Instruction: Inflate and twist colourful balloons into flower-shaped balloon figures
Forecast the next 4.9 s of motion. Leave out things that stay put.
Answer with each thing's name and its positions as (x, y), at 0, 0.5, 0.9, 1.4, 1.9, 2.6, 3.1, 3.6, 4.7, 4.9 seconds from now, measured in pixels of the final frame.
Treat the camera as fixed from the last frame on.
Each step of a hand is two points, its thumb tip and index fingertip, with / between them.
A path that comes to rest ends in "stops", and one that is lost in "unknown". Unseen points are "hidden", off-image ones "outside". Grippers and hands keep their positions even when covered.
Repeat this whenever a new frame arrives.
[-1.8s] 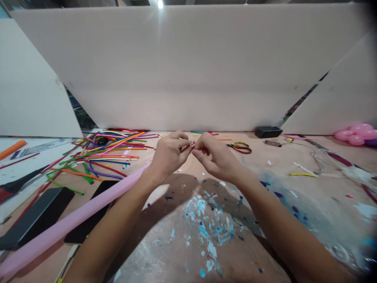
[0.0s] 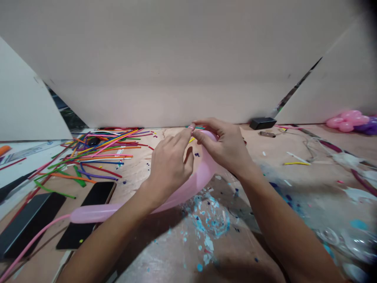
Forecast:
long pink balloon: (165, 204) (174, 194) (147, 215) (157, 220) (157, 225) (150, 225) (147, 223) (155, 187) (145, 161) (147, 160)
left hand: (191, 149)/(194, 128) (192, 152)/(193, 132) (187, 154)/(187, 154) (189, 150)/(198, 148) (194, 150)/(199, 149) (199, 156)/(201, 154) (184, 141)/(184, 143) (198, 157)/(191, 134) (184, 150)/(178, 139) (186, 149)/(180, 137)
right hand: (193, 132)/(189, 127) (195, 134)/(196, 141) (191, 145)/(195, 150) (198, 146)/(202, 153) (199, 160)/(204, 162) (197, 152)/(201, 160) (192, 146)/(195, 157) (217, 104)/(212, 115) (245, 92)/(230, 107) (236, 96)/(227, 114)

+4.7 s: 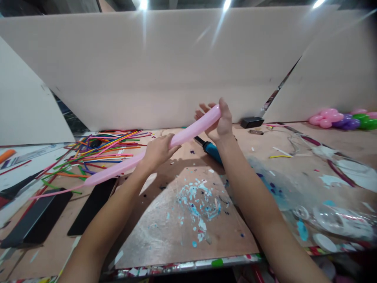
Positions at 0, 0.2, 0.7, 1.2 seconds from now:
long pink balloon: (145, 156) (147, 155) (135, 151) (138, 157)
left hand: (179, 146)/(174, 137) (181, 145)/(176, 135) (185, 147)/(179, 144) (186, 146)/(174, 140)
right hand: (224, 95)/(215, 107) (218, 99)/(212, 113) (212, 105)/(218, 124) (217, 102)/(209, 116)

